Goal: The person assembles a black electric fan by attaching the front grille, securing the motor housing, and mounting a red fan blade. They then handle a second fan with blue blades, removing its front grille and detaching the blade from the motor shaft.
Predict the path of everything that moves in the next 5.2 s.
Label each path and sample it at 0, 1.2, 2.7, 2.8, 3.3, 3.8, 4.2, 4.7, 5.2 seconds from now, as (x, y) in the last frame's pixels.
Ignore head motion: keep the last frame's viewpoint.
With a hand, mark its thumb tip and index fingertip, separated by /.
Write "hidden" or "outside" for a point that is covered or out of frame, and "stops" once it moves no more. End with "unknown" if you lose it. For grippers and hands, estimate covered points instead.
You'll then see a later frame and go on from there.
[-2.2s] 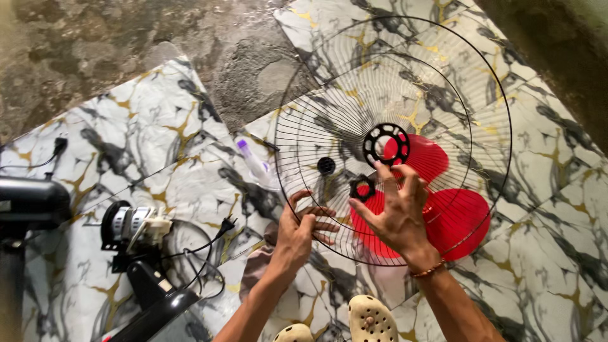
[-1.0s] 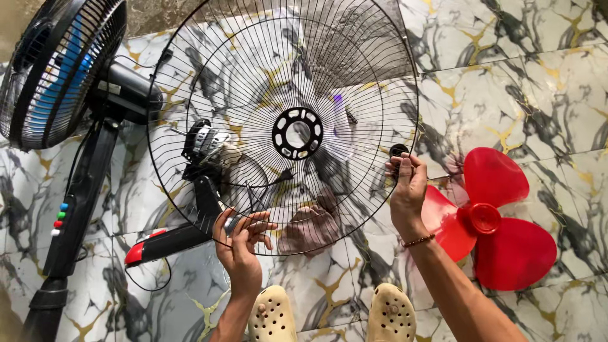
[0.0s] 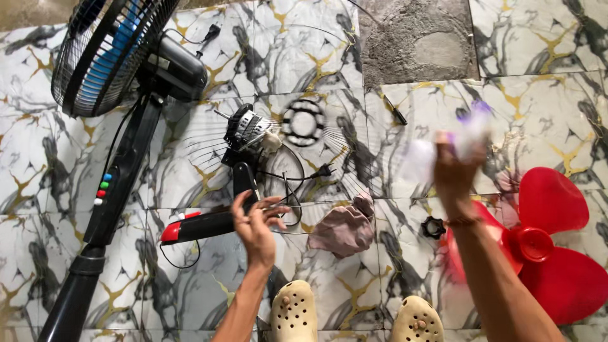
round black wire fan grille: (303, 123) (363, 145) (313, 115) (316, 115) (305, 154) (322, 224) (322, 219) (332, 206) (330, 204)
clear spray bottle with purple nozzle: (447, 147) (403, 198) (430, 162) stops
pinkish cleaning cloth: (344, 228) (344, 228) (344, 228) (335, 228) (314, 225) (278, 170) (253, 215) (268, 190) (278, 161)
left hand: (257, 208)/(251, 192) (282, 187)/(285, 173) (256, 184)/(253, 170) (254, 184)/(252, 170) (222, 190)/(220, 173) (245, 214)/(242, 186) (253, 201)/(253, 179) (252, 178)/(260, 165) (259, 177)/(262, 160)
right hand: (425, 143)/(438, 130) (389, 192)/(396, 185) (351, 226)/(372, 205) (338, 252)/(347, 218) (320, 230)/(310, 213) (289, 153)/(287, 162) (260, 230)/(254, 220) (268, 221)/(256, 210) (277, 178)/(275, 171)

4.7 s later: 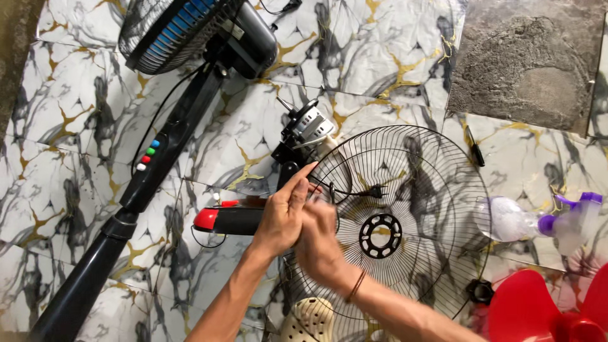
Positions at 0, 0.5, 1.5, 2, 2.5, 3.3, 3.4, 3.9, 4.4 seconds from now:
round black wire fan grille: (382, 236) (383, 235) (367, 227) (368, 233) (372, 185) (344, 150) (344, 148) (352, 153) (361, 141)
pinkish cleaning cloth: (318, 201) (339, 176) (293, 192) (357, 142) (299, 196) (377, 204) (340, 213) (374, 221) (365, 216)
left hand: (304, 183)/(312, 166) (313, 184)/(317, 164) (262, 199)/(272, 173) (246, 211)/(257, 184) (228, 196)/(236, 166) (219, 180)/(217, 151) (231, 181)/(225, 152) (253, 170)/(246, 143) (326, 245)/(311, 261)
right hand: (305, 226)/(297, 213) (327, 185)/(328, 178) (297, 207)/(284, 197) (364, 143)/(343, 132) (313, 192)/(304, 182) (374, 200)/(371, 198) (345, 226)/(328, 211) (385, 221)/(388, 210) (371, 221)/(382, 208)

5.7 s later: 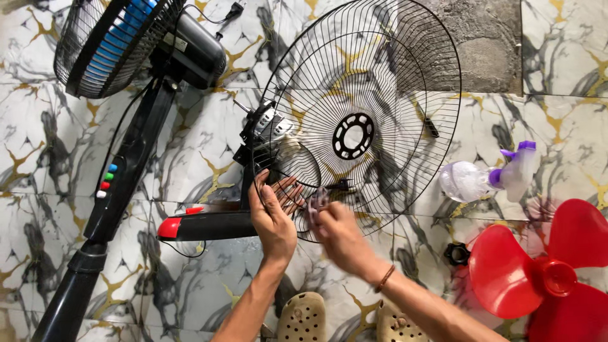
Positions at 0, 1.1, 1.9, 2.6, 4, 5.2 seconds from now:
round black wire fan grille: (354, 134) (338, 146) (340, 144) (343, 147) (334, 141) (332, 111)
pinkish cleaning cloth: (317, 207) (370, 180) (324, 194) (301, 208) (376, 173) (420, 167)
left hand: (264, 189)/(270, 174) (258, 180)/(240, 169) (278, 206)/(284, 195) (248, 188)/(268, 184) (256, 198)/(270, 192) (278, 189)/(279, 177)
right hand: (317, 230)/(319, 221) (366, 197)/(381, 183) (335, 218)/(323, 204) (301, 230)/(295, 221) (390, 177)/(402, 173) (446, 173)/(448, 156)

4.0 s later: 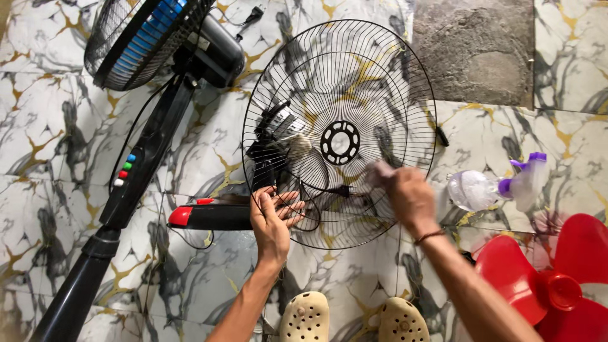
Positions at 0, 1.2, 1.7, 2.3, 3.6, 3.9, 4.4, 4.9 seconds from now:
round black wire fan grille: (340, 142) (340, 112) (321, 101) (353, 93) (336, 80) (353, 75) (344, 80) (354, 68)
pinkish cleaning cloth: (377, 177) (431, 180) (432, 192) (427, 202) stops
black and red fan body with exposed motor: (264, 177) (264, 177) (264, 177) (261, 174) (322, 194) (326, 190) (350, 209) (366, 207)
left hand: (263, 195)/(276, 189) (285, 186)/(286, 175) (268, 178)/(267, 168) (258, 159)/(251, 145) (322, 168)/(307, 161) (313, 159)/(309, 156) (320, 163)/(308, 168) (333, 155)/(345, 157)
right hand: (392, 179)/(403, 175) (448, 174)/(451, 158) (420, 190)/(443, 182) (373, 190)/(368, 178) (376, 163)/(373, 155) (386, 160)/(382, 154) (391, 154)/(380, 149) (396, 157)/(385, 148)

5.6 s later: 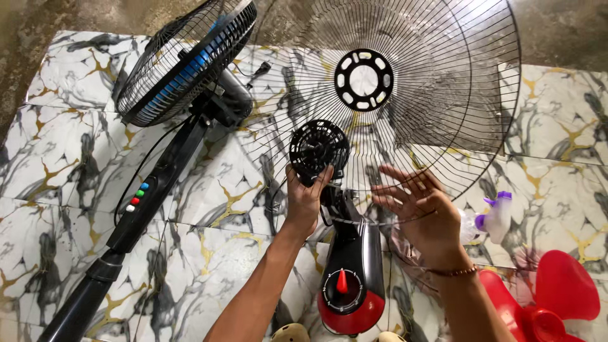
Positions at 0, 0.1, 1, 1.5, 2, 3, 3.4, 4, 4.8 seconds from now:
round black wire fan grille: (364, 80) (355, 87) (350, 155) (369, 157) (383, 156) (373, 162) (364, 163) (385, 179) (399, 187)
black plastic lock nut: (451, 297) (451, 297) (451, 297) (451, 297) (451, 297) (451, 297) (451, 297) (451, 297) (456, 261)
black and red fan body with exposed motor: (346, 219) (345, 218) (355, 219) (374, 222) (381, 225) (362, 229) (373, 225) (389, 241) (388, 248)
left hand: (329, 185)/(325, 165) (301, 169)/(329, 158) (341, 172)/(334, 153) (352, 208)/(345, 172) (256, 183)/(275, 178) (388, 170)/(379, 141) (378, 161)/(372, 140) (402, 176)/(405, 159) (415, 191)/(420, 174)
right hand: (422, 200)/(405, 174) (423, 208)/(403, 183) (459, 184)/(410, 182) (411, 165)/(385, 159) (408, 166)/(393, 155) (403, 178)/(389, 164) (405, 177)/(384, 172) (477, 250)/(479, 243) (433, 259)/(447, 251)

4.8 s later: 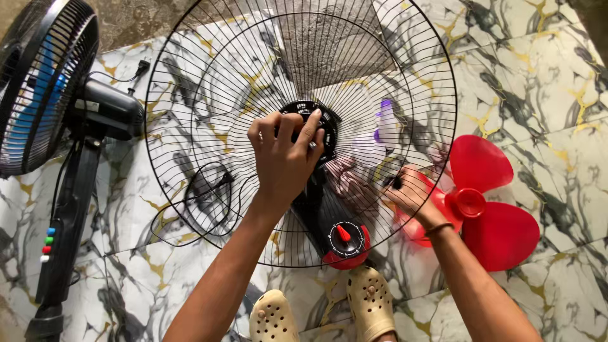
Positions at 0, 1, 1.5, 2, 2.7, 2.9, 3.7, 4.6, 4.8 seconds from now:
round black wire fan grille: (304, 133) (307, 127) (308, 119) (308, 121) (310, 126) (313, 128) (320, 133) (306, 130) (303, 130)
black plastic lock nut: (394, 182) (301, 123) (302, 122) (303, 126) (305, 133) (310, 135) (318, 145) (300, 140) (300, 142)
left hand: (321, 132)/(316, 113) (320, 143)/(311, 114) (314, 145)/(299, 111) (312, 146)/(293, 113) (318, 154)/(293, 118) (314, 157)/(291, 116) (321, 163)/(296, 128) (301, 170)/(283, 132) (303, 172)/(291, 132)
right hand: (383, 190)/(393, 178) (323, 125)/(304, 94) (310, 144)/(297, 105) (309, 148)/(303, 106) (306, 152)/(305, 110) (310, 154)/(316, 112) (317, 160)/(317, 135) (302, 162)/(297, 122) (303, 162)/(299, 121)

